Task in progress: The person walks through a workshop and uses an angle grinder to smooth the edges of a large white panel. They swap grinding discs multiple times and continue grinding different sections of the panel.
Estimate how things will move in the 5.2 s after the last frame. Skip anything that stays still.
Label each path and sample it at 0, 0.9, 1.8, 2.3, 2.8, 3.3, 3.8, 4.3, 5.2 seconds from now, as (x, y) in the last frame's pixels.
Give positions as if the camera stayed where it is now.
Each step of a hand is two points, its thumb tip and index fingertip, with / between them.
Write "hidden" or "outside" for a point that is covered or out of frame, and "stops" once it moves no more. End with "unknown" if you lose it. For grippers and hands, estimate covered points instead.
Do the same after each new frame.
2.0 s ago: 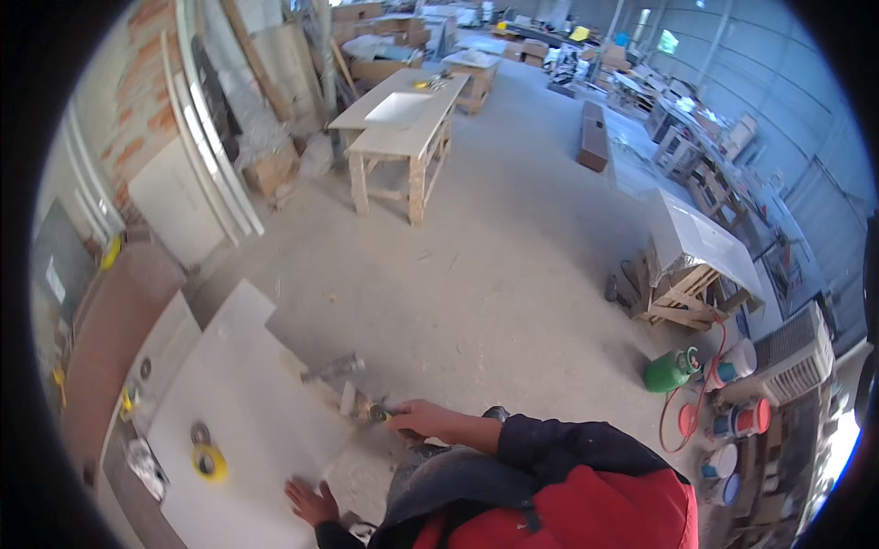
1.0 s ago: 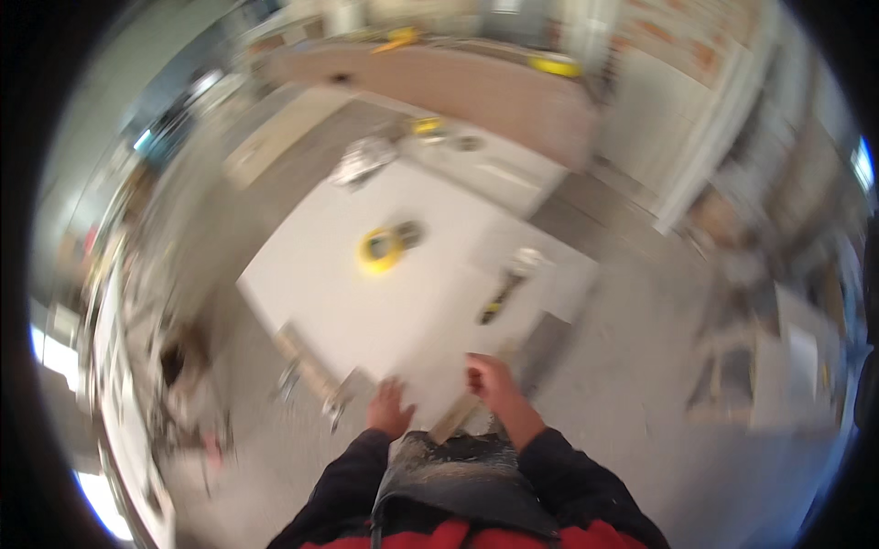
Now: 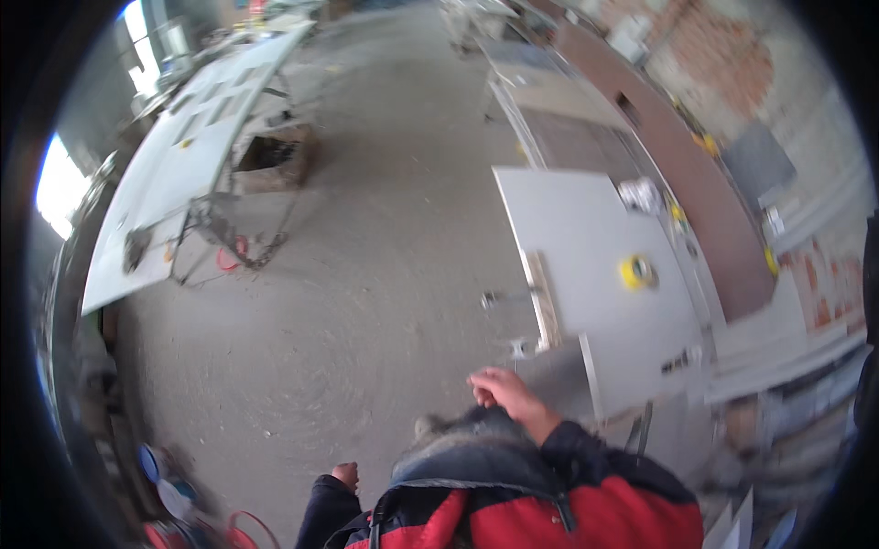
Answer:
metal spring clamp: hidden hidden (189, 214) (189, 214) (190, 212) (206, 241) (232, 243) (219, 167) (300, 115)
metal spring clamp: hidden hidden (222, 198) (222, 198) (222, 198) (222, 198) (234, 219) (239, 172) (296, 109)
L-shaped white stone piece: hidden hidden (185, 202) (185, 202) (185, 202) (185, 202) (185, 202) (185, 202) (180, 238)
left hand: (361, 479)/(358, 475) (308, 364)/(308, 361) (285, 287)/(286, 291) (216, 281)/(226, 289) (206, 230)/(212, 242) (231, 258)/(235, 264) (257, 247)/(259, 268) (240, 179)/(232, 201) (204, 246)/(203, 260)
right hand: (473, 375)/(471, 385) (477, 338)/(471, 345) (362, 243)/(363, 249) (336, 175)/(336, 180) (309, 165)/(310, 169) (269, 190)/(267, 187) (248, 231)/(237, 235) (257, 179)/(257, 195) (299, 120)/(307, 129)

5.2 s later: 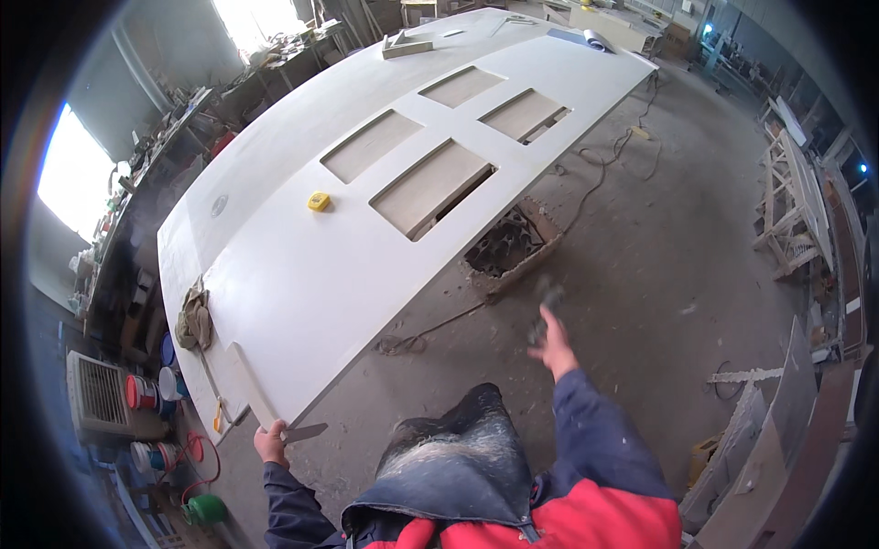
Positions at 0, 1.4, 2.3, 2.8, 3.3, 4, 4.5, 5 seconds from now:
L-shaped white stone piece: (254, 390) (292, 151) (296, 141) stops
yellow tape measure: (319, 202) (319, 202) (313, 185) (318, 117) stops
left hand: (281, 422)/(278, 421) (277, 180)/(274, 170) (317, 193)/(310, 183) (402, 164)/(395, 144) (545, 149)/(540, 133) (626, 105)/(623, 92) (635, 90)/(626, 80) (627, 90)/(618, 86)
right hand: (541, 307)/(544, 313) (567, 395)/(572, 396) (611, 370)/(613, 372) (585, 357)/(584, 359) (640, 298)/(637, 303) (691, 271)/(687, 272) (696, 140)/(695, 141) (645, 70)/(638, 66)

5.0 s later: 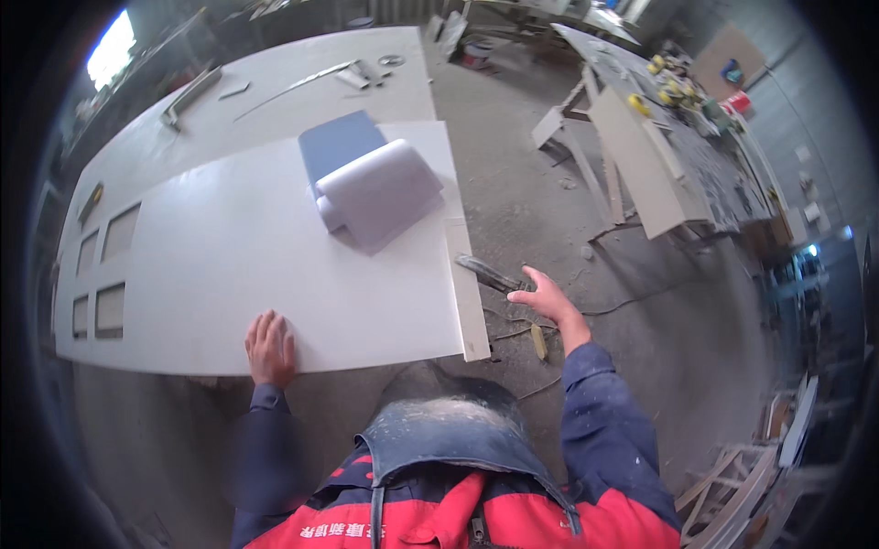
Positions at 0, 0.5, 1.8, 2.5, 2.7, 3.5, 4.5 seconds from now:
metal spring clamp: (490, 276) (483, 271) (443, 460) (586, 327) (586, 315) hidden hidden
metal spring clamp: hidden (486, 349) (450, 353) (546, 340) (563, 326) hidden hidden
L-shaped white stone piece: (467, 291) (467, 291) (467, 291) (467, 291) (450, 279) outside outside
left hand: (288, 338)/(279, 318) (415, 403)/(402, 396) (451, 458)/(422, 442) (465, 334)/(421, 325) (453, 335)/(421, 330) outside/(366, 548) outside
right hand: (513, 292)/(524, 269) (492, 299)/(499, 301) (474, 362)/(471, 336) (562, 357)/(536, 356) (561, 340)/(550, 345) (488, 375)/(488, 387) (178, 473)/(184, 468)

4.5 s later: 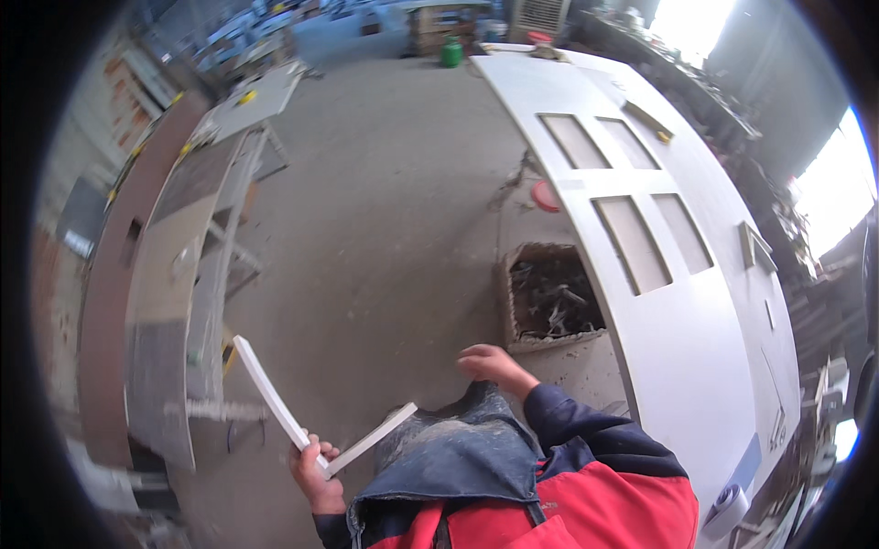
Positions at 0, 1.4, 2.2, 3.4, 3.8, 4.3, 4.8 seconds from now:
L-shaped white stone piece: (279, 406) (607, 90) (641, 119) hidden hidden hidden (617, 94)
left hand: (312, 444)/(304, 430) (585, 82)/(598, 83) (622, 113)/(632, 111) (367, 136)/(364, 140) (331, 170)/(331, 178) (457, 156)/(459, 162) (450, 183)/(451, 188)
right hand: (463, 360)/(460, 356) (557, 193)/(578, 197) (553, 191)/(571, 201) (449, 97)/(450, 98) (378, 96)/(379, 100) (356, 109)/(355, 114) (356, 141)/(353, 147)

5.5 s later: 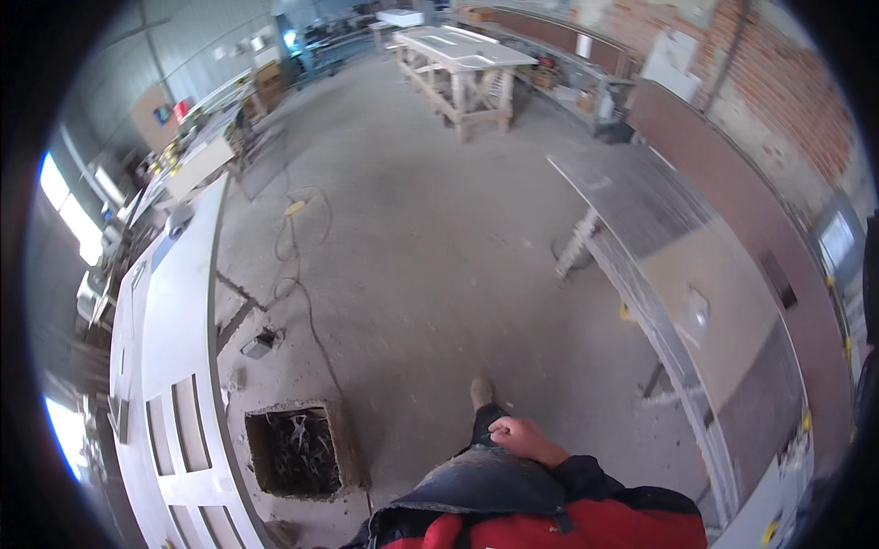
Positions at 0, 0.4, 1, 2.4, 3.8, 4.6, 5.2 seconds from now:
angle grinder with orange disc: hidden hidden hidden (239, 82) (228, 106) (248, 85) (268, 78)
left hand: (400, 499)/(399, 500) (378, 402)/(384, 402) (334, 275)/(337, 281) (270, 155)/(272, 158) (308, 127)/(311, 130) (265, 115)/(263, 120) (271, 92)/(269, 99)
right hand: (493, 435)/(492, 427) (442, 279)/(442, 278) (393, 178)/(395, 179) (302, 108)/(303, 111) (238, 112)/(238, 111) (259, 96)/(256, 101) (266, 98)/(267, 107)

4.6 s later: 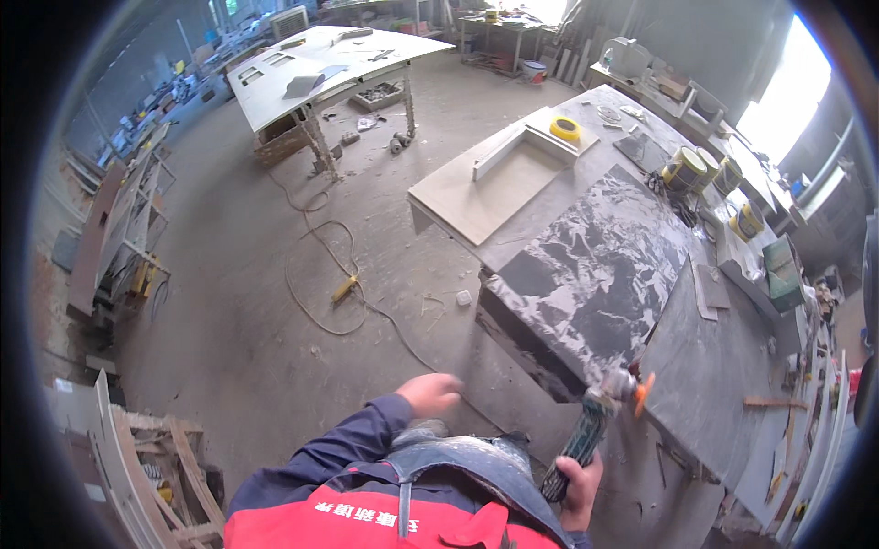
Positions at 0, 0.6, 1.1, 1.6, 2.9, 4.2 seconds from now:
angle grinder with orange disc: (591, 428) (188, 274) (200, 179) (232, 161) (261, 151) (273, 160)
left hand: (456, 398)/(458, 386) (231, 294)/(255, 291) (217, 254)/(225, 229) (226, 207)/(241, 189) (273, 117)/(278, 106) (254, 111)/(258, 100)
right hand: (562, 461)/(576, 443) (260, 288)/(267, 280) (253, 178)/(249, 189) (273, 150)/(275, 154) (272, 166)/(301, 169) (251, 157)/(265, 135)

